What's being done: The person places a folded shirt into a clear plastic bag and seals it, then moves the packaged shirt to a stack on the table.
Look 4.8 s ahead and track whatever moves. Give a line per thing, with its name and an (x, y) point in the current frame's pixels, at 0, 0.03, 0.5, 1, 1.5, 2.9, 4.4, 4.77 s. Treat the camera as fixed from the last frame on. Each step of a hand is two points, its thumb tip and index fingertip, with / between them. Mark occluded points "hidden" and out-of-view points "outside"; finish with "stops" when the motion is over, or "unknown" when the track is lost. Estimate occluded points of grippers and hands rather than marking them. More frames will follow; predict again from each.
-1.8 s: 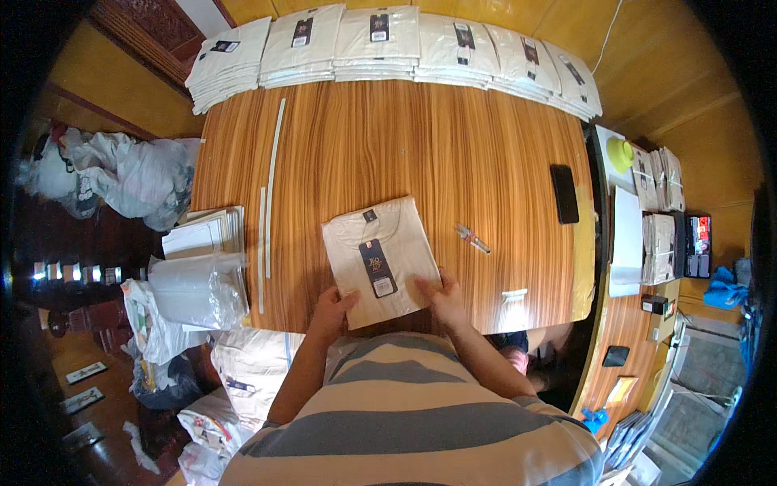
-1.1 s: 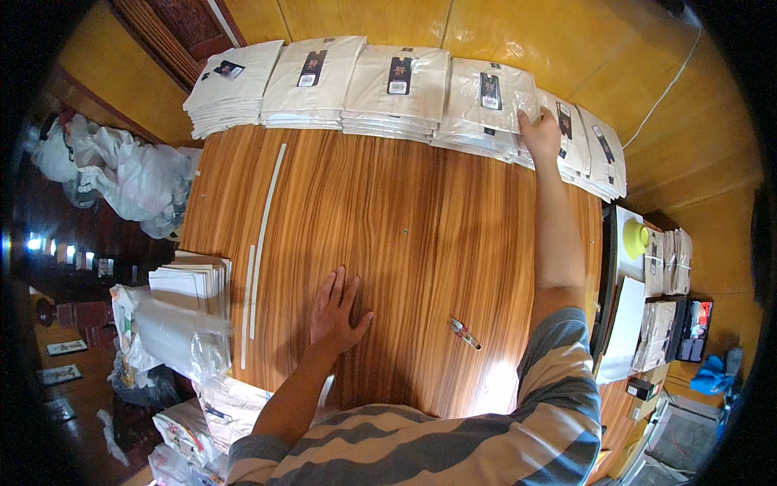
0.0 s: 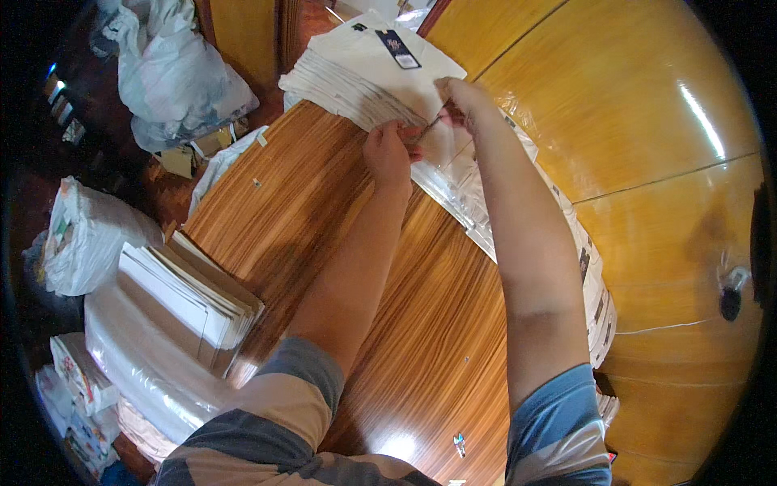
folded cream shirt with dark tag: (386, 58) (387, 58) (398, 56) (443, 234) (379, 423) (366, 414) (368, 405) (365, 406)
left hand: (395, 125)/(402, 122) (396, 124)/(404, 121) (412, 123)/(433, 125) (393, 202)/(409, 180) (322, 423)/(329, 388) (312, 438)/(311, 433) (297, 424)/(295, 415) (297, 429)/(286, 421)
right hand: (437, 80)/(442, 94) (435, 78)/(440, 91) (448, 73)/(445, 81) (487, 278)/(492, 277) (430, 418)/(442, 408) (425, 396)/(444, 382) (374, 459)/(375, 452) (373, 457)/(380, 452)

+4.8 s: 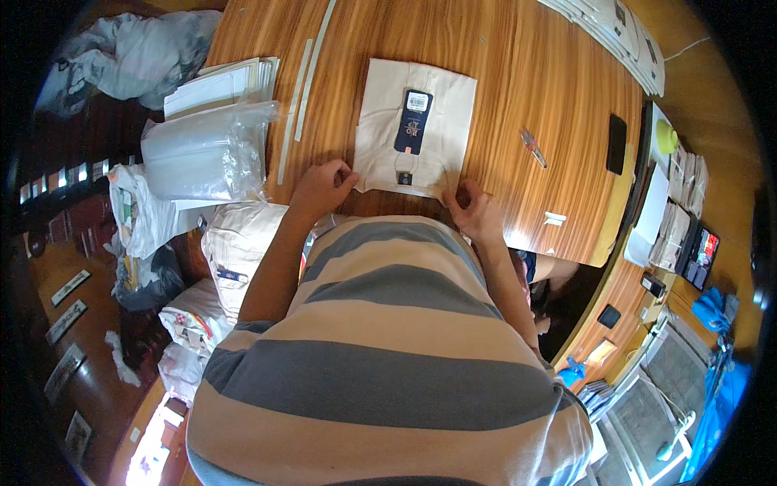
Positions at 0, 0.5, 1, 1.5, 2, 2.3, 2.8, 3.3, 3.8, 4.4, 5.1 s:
clear plastic bag: hidden hidden (199, 136) (140, 71) hidden outside (542, 27) (436, 78) outside (407, 31) (417, 71)
bundle of clear plastic bags: (206, 154) (206, 154) (195, 149) (154, 114) (105, 111) (200, 155) (209, 153) stops
left hand: (358, 176)/(348, 177) (314, 230)/(302, 203) (223, 172)/(205, 144) (180, 139)/(164, 124) (98, 186)/(74, 179) (209, 184)/(205, 154) (325, 120)/(378, 101) (414, 71)/(411, 70) outside (379, 68)/(371, 69) (363, 136)/(357, 135)
right hand: (449, 192)/(458, 190) (379, 146)/(385, 138) (237, 77)/(244, 67) unknown

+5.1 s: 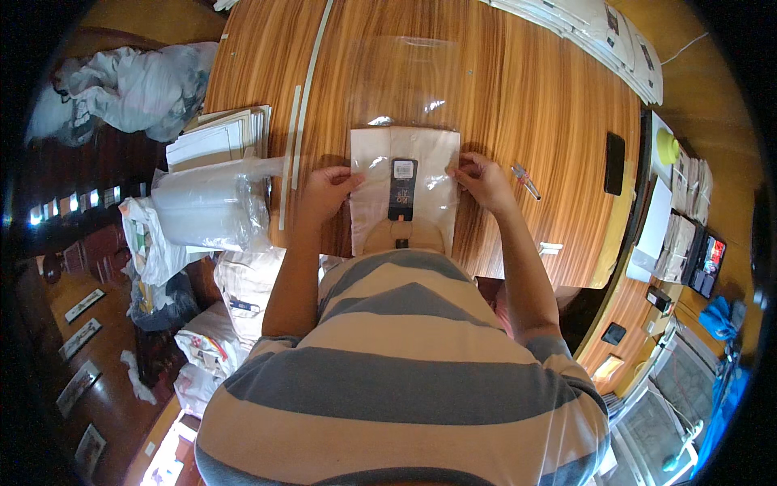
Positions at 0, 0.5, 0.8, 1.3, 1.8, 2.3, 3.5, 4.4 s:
folded cream shirt with dark tag: (403, 192) (403, 192) (403, 192) (403, 193) (391, 178) (387, 162) (431, 174) (405, 140)
clear plastic bag: (406, 107) (405, 119) (404, 139) (404, 148) (388, 164) (387, 155) (436, 165) (404, 146)
left hand: (357, 177)/(352, 175) (355, 198)/(354, 188) (356, 220)/(329, 188) (357, 228)/(359, 220) (418, 238)/(414, 219) (458, 270)/(470, 243) (415, 157)/(396, 118) (451, 201)/(471, 183)
right hand: (449, 172)/(457, 158) (451, 198)/(456, 188) (452, 218)/(462, 201) (454, 221)/(454, 213) (451, 225)/(453, 222) (419, 187)/(424, 194) (463, 170)/(454, 175) (472, 218)/(478, 204)

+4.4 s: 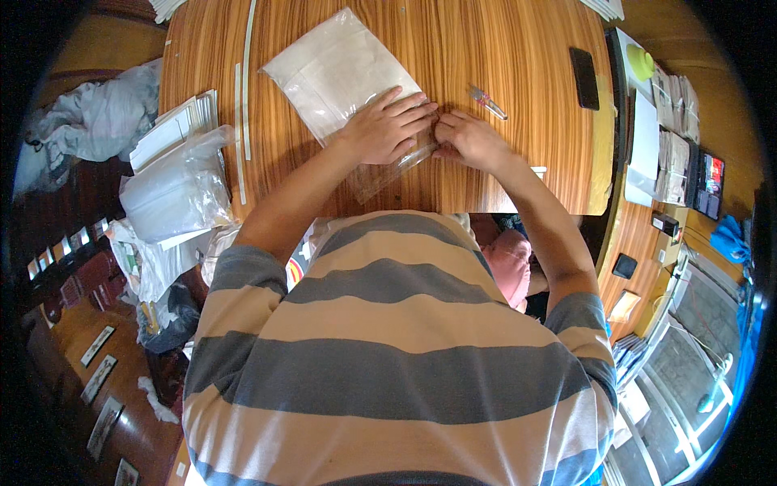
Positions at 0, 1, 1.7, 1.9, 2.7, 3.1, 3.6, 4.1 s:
left hand: (412, 140)/(430, 117) (419, 143)/(435, 123) (415, 139)/(436, 121) (405, 117)/(428, 95) (408, 133)/(428, 110) (410, 138)/(433, 114) (412, 137)/(435, 114) (417, 136)/(438, 115)
right hand: (439, 154)/(442, 137) (443, 135)/(442, 125) (452, 163)/(447, 150) (431, 159)/(425, 144) (444, 160)/(441, 152) (443, 174)/(441, 164) (436, 181)/(431, 173) (405, 183)/(400, 168)

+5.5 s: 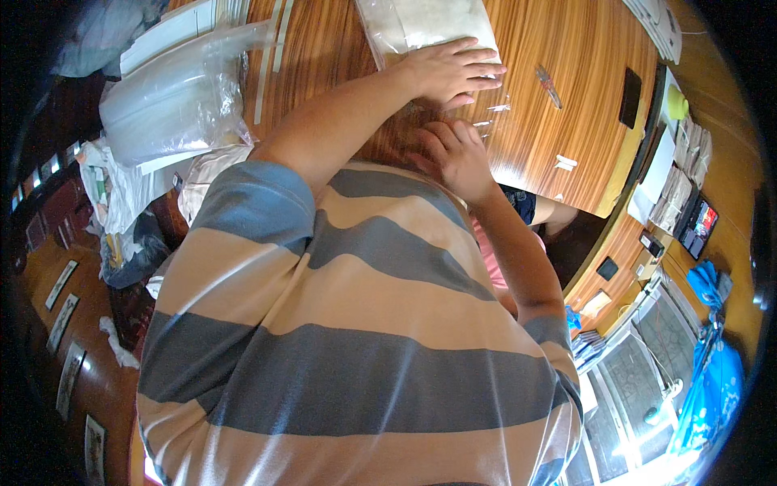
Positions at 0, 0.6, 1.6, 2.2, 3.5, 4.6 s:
folded cream shirt with dark tag: (429, 29) (427, 34) (414, 58) (419, 67) (418, 37) (415, 73)
clear plastic bag: (431, 39) (429, 44) (417, 79) (424, 72) (421, 36) (418, 71)
left hand: (471, 97)/(496, 81) (469, 98)/(497, 83) (357, 166)/(394, 149) (365, 95)/(374, 93) (417, 91)/(425, 51) (433, 82)/(426, 39)
right hand: (426, 156)/(419, 136) (428, 184)/(412, 166) (470, 175)/(476, 135) (486, 111)/(481, 113) (486, 56)/(480, 74) (422, 74)/(442, 38)

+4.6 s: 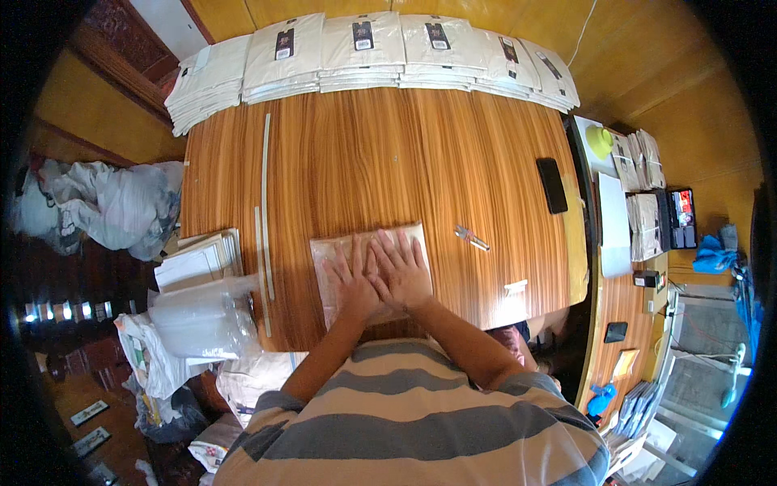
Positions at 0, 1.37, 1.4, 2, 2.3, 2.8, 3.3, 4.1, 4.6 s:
folded cream shirt with dark tag: (369, 275) (372, 274) (372, 274) (383, 247) (414, 171) (517, 109) (496, 55) (492, 45) (492, 45)
clear plastic bag: (369, 275) (372, 274) (372, 274) (383, 247) (414, 171) (517, 109) (496, 55) (492, 45) (492, 45)
left hand: (385, 276)/(369, 244) (383, 277)/(363, 241) (382, 274)/(361, 239) (318, 257)/(322, 242) (347, 173)/(376, 163) (421, 144)/(420, 146) (383, 200)/(383, 199) (151, 79)/(151, 85) (185, 88)/(175, 103)
right hand: (373, 276)/(378, 241) (372, 273)/(377, 241) (373, 271)/(377, 241) (426, 267)/(437, 255) (437, 253)/(446, 232) (526, 145)/(535, 139) (512, 64)/(518, 82) (325, 150)/(323, 154) (236, 107)/(245, 103)

